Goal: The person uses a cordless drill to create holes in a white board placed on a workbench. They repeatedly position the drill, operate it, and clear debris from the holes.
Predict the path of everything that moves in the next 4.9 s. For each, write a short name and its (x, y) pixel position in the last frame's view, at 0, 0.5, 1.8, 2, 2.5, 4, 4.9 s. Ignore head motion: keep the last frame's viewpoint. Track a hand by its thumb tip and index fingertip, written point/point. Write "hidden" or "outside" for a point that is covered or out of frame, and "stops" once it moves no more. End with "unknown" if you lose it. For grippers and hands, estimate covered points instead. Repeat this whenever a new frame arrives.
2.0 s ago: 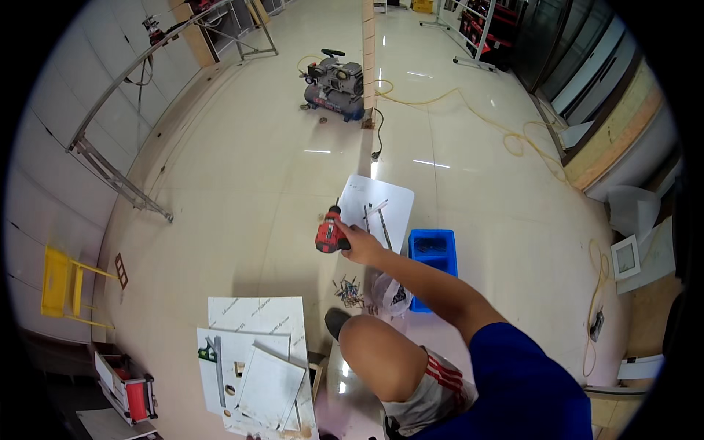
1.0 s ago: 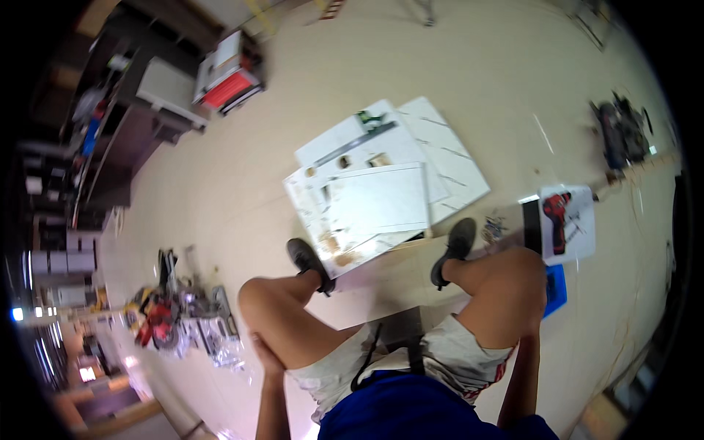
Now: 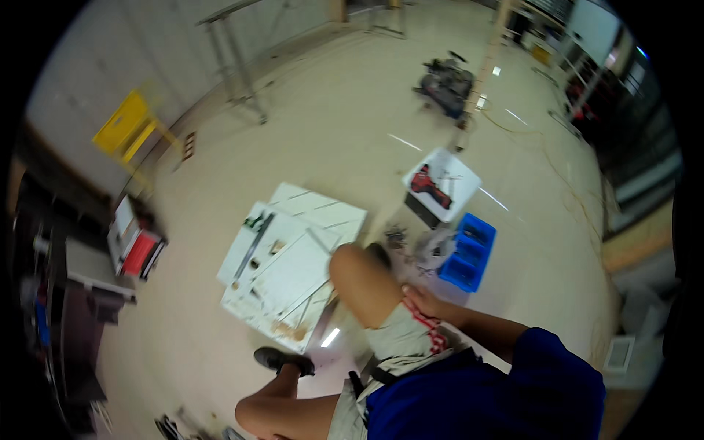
red cordless drill with long bit: hidden hidden (51, 279) (51, 279) (51, 279) (58, 269) (50, 256)
left hand: (272, 436)/(258, 434) (350, 425)/(312, 418) (281, 405)/(272, 383) (274, 398)/(268, 387) (189, 419)/(190, 410) (60, 272)/(55, 270) (45, 264)/(41, 266)
right hand: (402, 291)/(399, 287) (417, 329)/(408, 307) (349, 230)/(336, 230) (296, 270)/(288, 267) (253, 336)/(257, 337) (100, 237)/(106, 239) (93, 239)/(97, 240)

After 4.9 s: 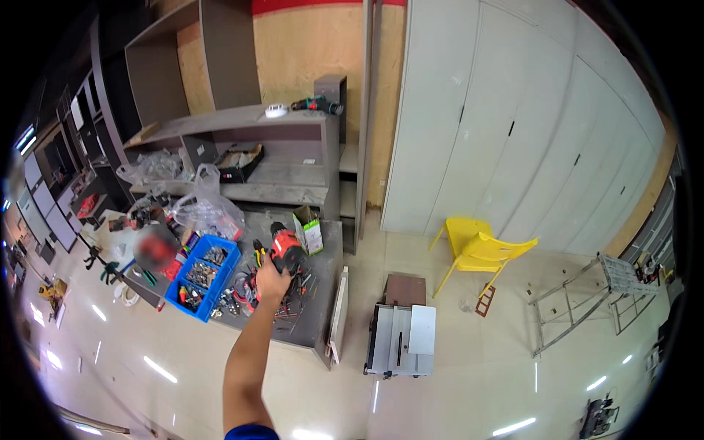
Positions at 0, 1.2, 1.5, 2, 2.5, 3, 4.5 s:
red cordless drill with long bit: (286, 246) outside outside outside outside outside outside

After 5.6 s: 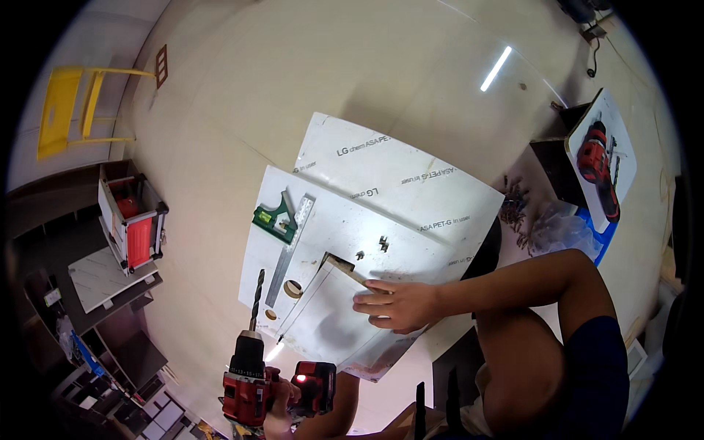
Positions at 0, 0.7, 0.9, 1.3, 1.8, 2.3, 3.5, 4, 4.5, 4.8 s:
red cordless drill with long bit: (259, 387) (274, 388) (273, 391) (278, 395) (299, 382) (291, 364) (310, 383) (314, 385) (314, 385) (307, 379)
small round metal fitting: hidden hidden (329, 257) (328, 261) (390, 193) stops
left hand: (285, 382)/(276, 371) (300, 379)/(290, 372) (298, 381)/(288, 373) (295, 389)/(288, 382) (319, 391)/(315, 383) (307, 383)/(302, 374) (320, 394)/(309, 369) (324, 396)/(312, 371) (319, 392)/(308, 372) (312, 387)/(298, 366)
right hand: (390, 327)/(374, 319) (363, 306)/(349, 295) (353, 262)/(353, 258) (348, 258)/(346, 253) (394, 218)/(390, 204) (378, 330)/(361, 326) (405, 320)/(376, 310) stops

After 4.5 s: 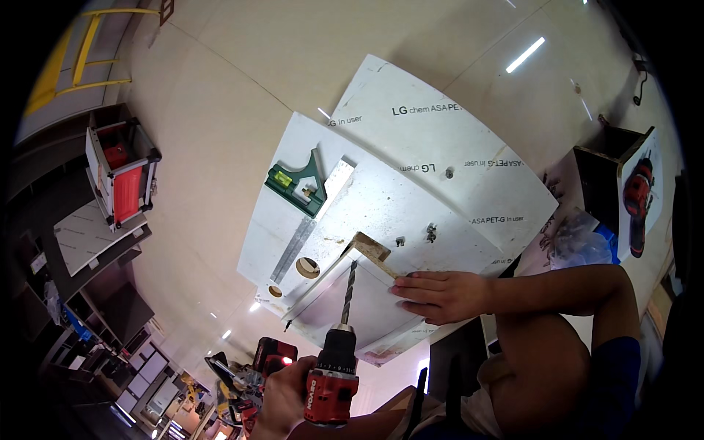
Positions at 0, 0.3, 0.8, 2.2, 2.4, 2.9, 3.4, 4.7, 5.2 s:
red cordless drill with long bit: (328, 381) (323, 379) (294, 362) (290, 362) (289, 363) (290, 362) (299, 359) (302, 357) (298, 354)
left hand: (334, 390)/(321, 365) (329, 389)/(313, 364) (303, 392)/(291, 358) (305, 388)/(294, 367) (302, 386)/(292, 368) (303, 384)/(296, 362) (313, 384)/(303, 361) (312, 383)/(305, 363) (305, 378)/(298, 359)

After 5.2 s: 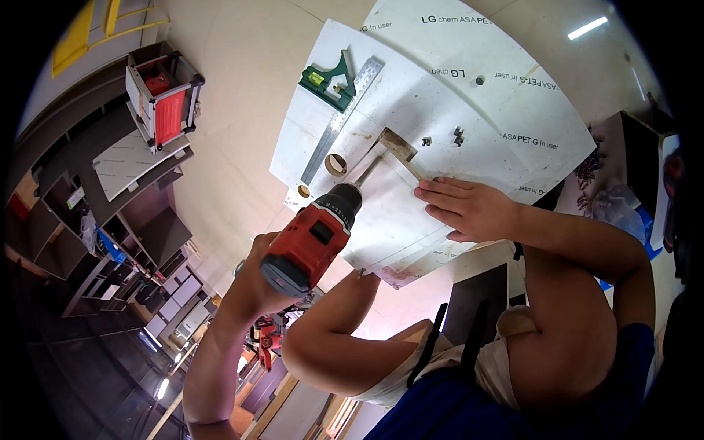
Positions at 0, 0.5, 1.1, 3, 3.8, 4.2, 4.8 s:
left hand: (312, 271)/(309, 248) (311, 270)/(309, 249) (313, 271)/(311, 251) (300, 264)/(299, 244) (305, 265)/(311, 244) (308, 265)/(314, 244) (311, 270)/(306, 247)

